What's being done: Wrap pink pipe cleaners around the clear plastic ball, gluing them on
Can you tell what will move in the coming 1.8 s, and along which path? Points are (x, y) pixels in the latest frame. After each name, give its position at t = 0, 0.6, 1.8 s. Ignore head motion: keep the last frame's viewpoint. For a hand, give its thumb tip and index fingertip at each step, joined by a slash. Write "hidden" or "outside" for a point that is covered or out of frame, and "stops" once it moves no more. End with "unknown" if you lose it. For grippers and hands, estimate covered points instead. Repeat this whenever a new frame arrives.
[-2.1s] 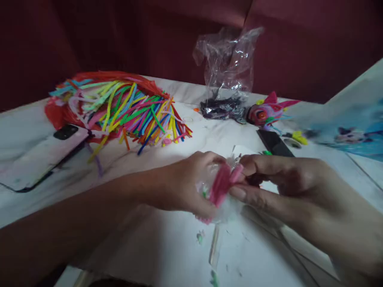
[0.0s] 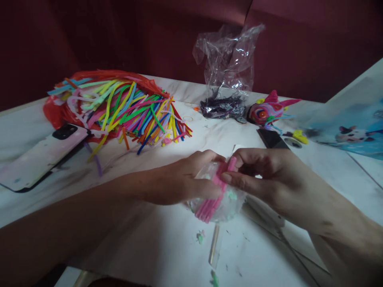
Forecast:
left hand: (223, 194)/(232, 173) (227, 214)/(228, 172) (229, 194)/(229, 172)

